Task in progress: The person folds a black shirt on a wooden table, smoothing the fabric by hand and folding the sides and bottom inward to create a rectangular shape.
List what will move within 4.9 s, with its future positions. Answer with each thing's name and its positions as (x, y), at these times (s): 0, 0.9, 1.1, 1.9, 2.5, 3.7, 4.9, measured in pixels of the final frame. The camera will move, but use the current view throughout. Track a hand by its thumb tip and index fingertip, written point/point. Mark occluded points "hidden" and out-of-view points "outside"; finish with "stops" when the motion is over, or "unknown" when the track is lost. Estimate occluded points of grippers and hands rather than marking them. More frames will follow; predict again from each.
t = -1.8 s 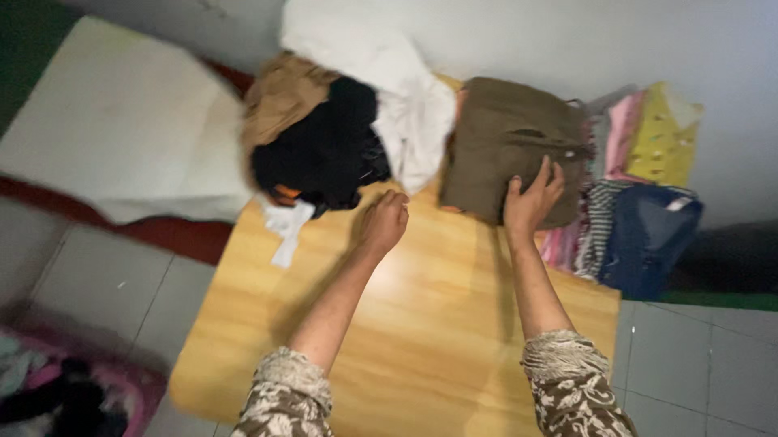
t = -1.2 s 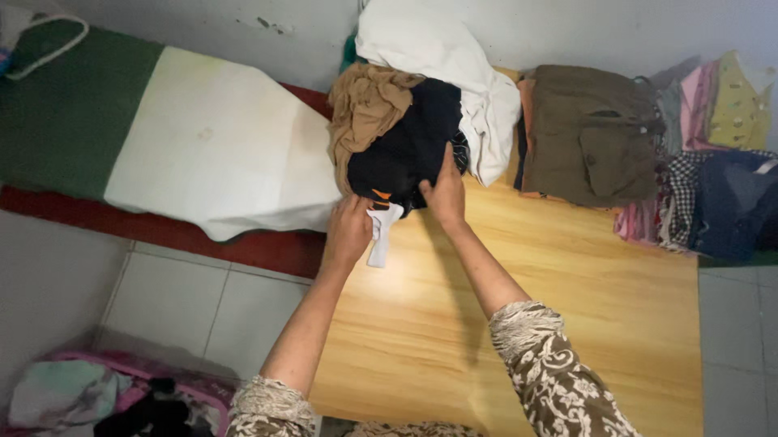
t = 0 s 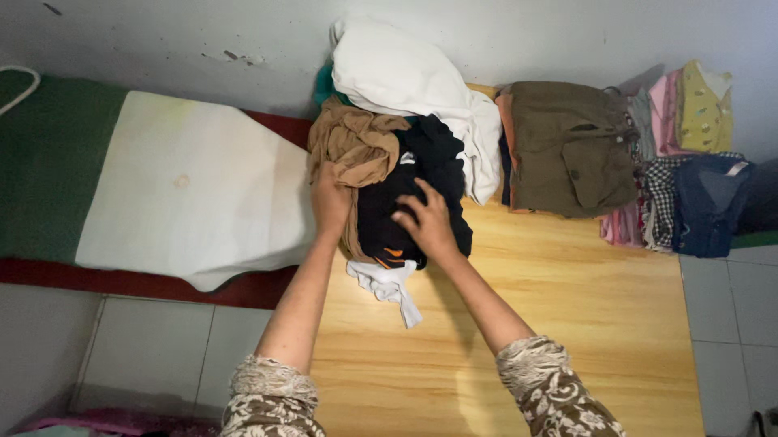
black shirt: (416, 188) (419, 190) (417, 192) (436, 226) (446, 248) (516, 297) (529, 313)
tan garment: (355, 146) (349, 146) (349, 150) (353, 164) (360, 170) (413, 327) (413, 327)
black garment with white and orange print: (391, 255) (391, 255) (391, 255) (391, 255) (391, 255) (369, 199) (445, 299)
left hand: (342, 180)/(338, 167) (348, 196)/(337, 167) (352, 209)/(342, 176) (351, 221)/(358, 186) (355, 232)/(368, 205) (378, 237)/(415, 223) (514, 384)/(517, 372)
right hand: (399, 219)/(402, 198) (483, 208)/(481, 210) (431, 213)/(451, 194) (480, 241)/(502, 208) (522, 250)/(521, 261) (533, 322)/(534, 307) (558, 372)/(580, 370)

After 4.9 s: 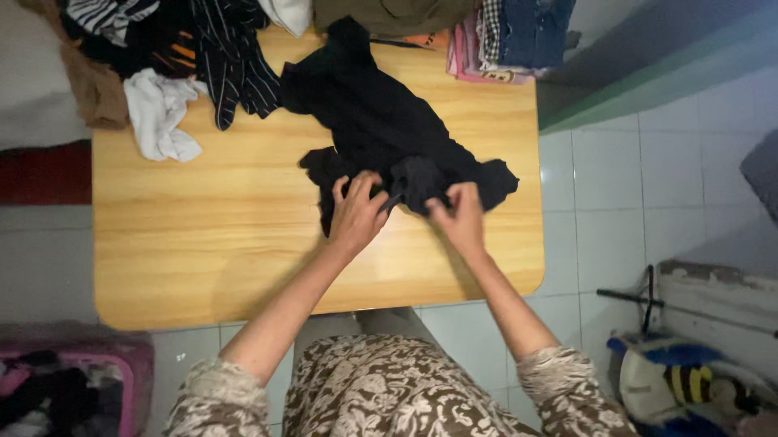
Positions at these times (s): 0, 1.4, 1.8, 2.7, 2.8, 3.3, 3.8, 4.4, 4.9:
black shirt: (391, 140) (369, 146) (376, 153) (375, 177) (372, 178) (373, 188) (372, 206) (375, 225) (376, 167)
left hand: (383, 213)/(384, 201) (357, 154)/(366, 148) (371, 170)/(369, 154) (353, 182)/(347, 170) (344, 173)/(333, 160) (367, 216)/(367, 187) (323, 161)/(346, 166) (370, 201)/(371, 175) (284, 162)/(280, 140)
right hand: (433, 201)/(452, 195) (430, 185)/(431, 162) (417, 174)/(414, 152) (411, 158)/(402, 137) (410, 173)/(398, 145) (401, 168)/(388, 154) (414, 180)/(397, 171) (395, 201)/(395, 188) (425, 217)/(406, 164)

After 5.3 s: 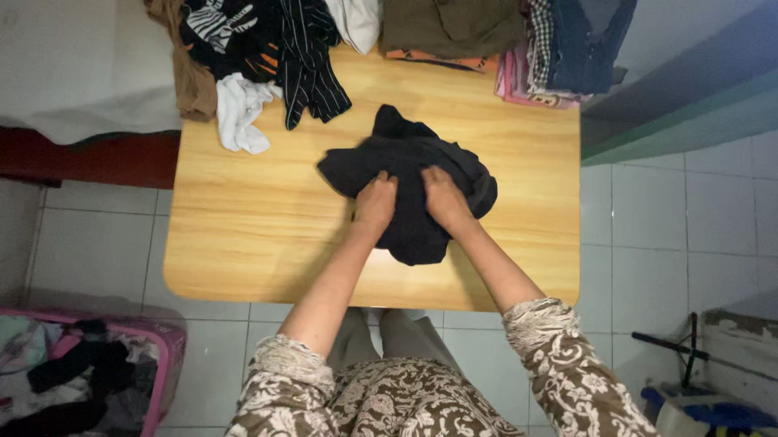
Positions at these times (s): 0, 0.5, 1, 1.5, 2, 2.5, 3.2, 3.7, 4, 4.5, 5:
black shirt: (411, 182) (404, 172) (407, 192) (408, 190) (421, 129) (407, 144) (390, 144) (387, 164) (429, 208) (439, 234) (427, 230)
left hand: (392, 192)/(395, 176) (335, 190)/(342, 175) (403, 194)/(387, 177) (366, 181)/(359, 171) (353, 123)/(344, 95) (388, 211)/(371, 209) (366, 167)/(348, 167) (361, 187)/(332, 164) (301, 155)/(309, 137) (388, 196)/(380, 173) (385, 179)/(380, 159)
right hand: (432, 195)/(416, 173) (445, 193)/(453, 168) (432, 229)/(425, 223) (438, 195)/(440, 183) (516, 139)/(505, 131) (412, 183)/(413, 171) (455, 173)/(465, 156) (441, 138)/(439, 127) (487, 162)/(495, 147) (433, 139)/(433, 143) (418, 153)/(407, 147)

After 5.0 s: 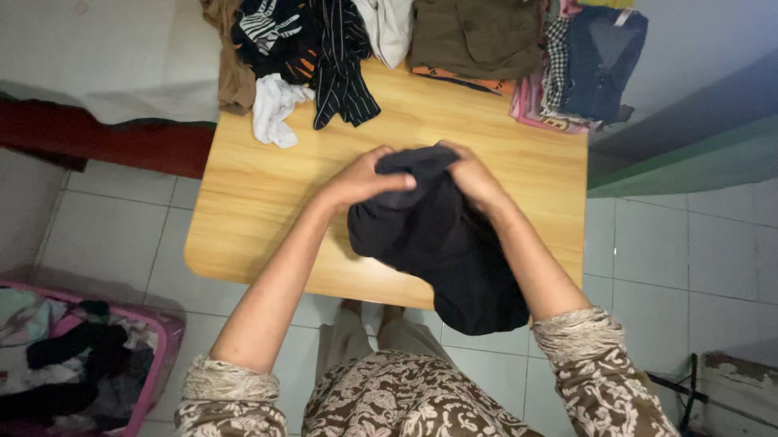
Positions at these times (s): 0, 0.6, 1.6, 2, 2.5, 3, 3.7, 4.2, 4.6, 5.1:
black shirt: (438, 237) (443, 234) (419, 220) (421, 227) (406, 228) (410, 228) (412, 228) (408, 225) (440, 202) (434, 196)
left hand: (402, 182)/(399, 164) (398, 217)/(410, 188) (306, 210)/(310, 192) (405, 202)/(402, 213) (365, 158)/(384, 151) (365, 171)/(380, 167) (373, 167)/(396, 171) (386, 161)/(392, 159) (353, 178)/(351, 154) (344, 169)/(342, 159)
right hand: (435, 162)/(425, 156) (452, 167)/(433, 149) (463, 180)/(463, 158) (389, 262)/(374, 251) (420, 185)/(417, 158) (414, 167)/(412, 153) (414, 175)/(414, 156) (428, 174)/(430, 183) (482, 149)/(485, 130) (492, 268)/(493, 264)

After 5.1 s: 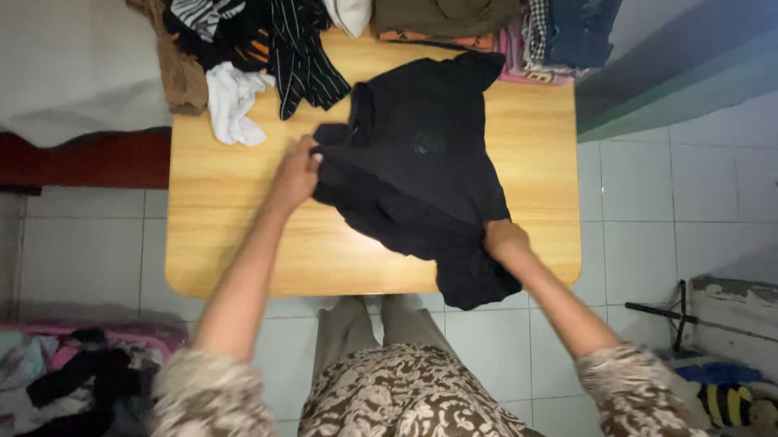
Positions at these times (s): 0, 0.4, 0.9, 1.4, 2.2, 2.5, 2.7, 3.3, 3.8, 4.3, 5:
black shirt: (419, 170) (387, 176) (391, 167) (414, 160) (416, 158) (412, 161) (414, 163) (404, 172) (404, 167) (399, 160) (397, 163)
left hand: (319, 154)/(316, 143) (278, 127)/(267, 114) (341, 243)/(340, 234) (361, 183)/(351, 170) (302, 168)/(313, 176) (269, 197)/(262, 184) (255, 205)/(246, 182) (380, 217)/(388, 196) (340, 190)/(339, 186) (405, 204)/(412, 181) (409, 159)/(406, 148)
right hand: (488, 235)/(488, 231) (521, 140)/(525, 122) (415, 258)/(418, 229) (348, 212)/(367, 165) (340, 216)/(340, 171) (378, 163)/(376, 157) (364, 217)/(352, 198) (472, 212)/(481, 198) (450, 182)/(447, 157) (476, 211)/(487, 190) (547, 183)/(553, 174)

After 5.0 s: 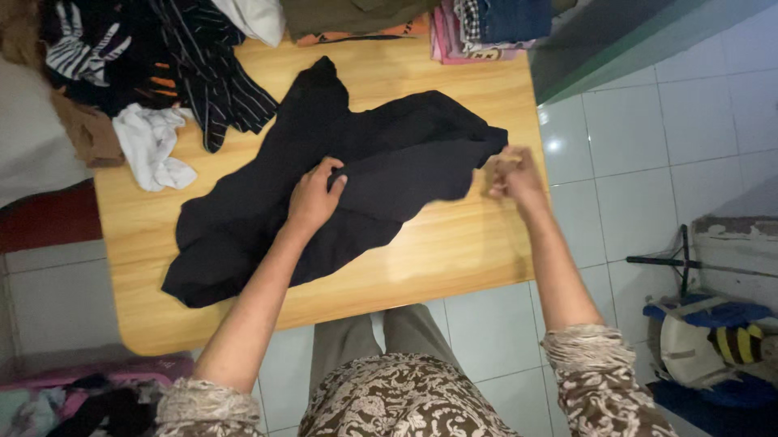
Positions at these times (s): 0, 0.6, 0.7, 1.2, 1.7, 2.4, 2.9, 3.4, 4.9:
black shirt: (334, 180) (330, 181) (331, 183) (323, 186) (334, 160) (369, 130) (383, 149) (369, 152) (329, 170)
tan garment: (75, 115) (75, 115) (75, 115) (75, 115) (75, 115) (75, 115) (75, 115) (75, 115) outside
small white sock: (151, 144) (151, 144) (151, 144) (151, 144) (151, 144) (151, 144) (151, 144) (151, 144) outside
black garment with white and orange print: (107, 58) (107, 58) (107, 58) (107, 58) (107, 58) (107, 58) hidden hidden outside
black pinstriped garment: (219, 79) (219, 79) (219, 79) (219, 79) (219, 79) (219, 79) (219, 79) (219, 79) outside
left hand: (343, 177)/(338, 165) (365, 245)/(366, 241) (365, 250)/(366, 243) (331, 256)/(341, 241) (254, 197)/(242, 184) (294, 222)/(292, 195) (263, 247)/(239, 235) (227, 273)/(225, 274) outside
right hand: (501, 166)/(507, 155) (480, 163)/(461, 170) (470, 177)/(452, 191) (463, 256)/(456, 251) (504, 123)/(492, 118) (583, 136)/(574, 122) (395, 248)/(382, 226) (355, 232)/(349, 222) outside

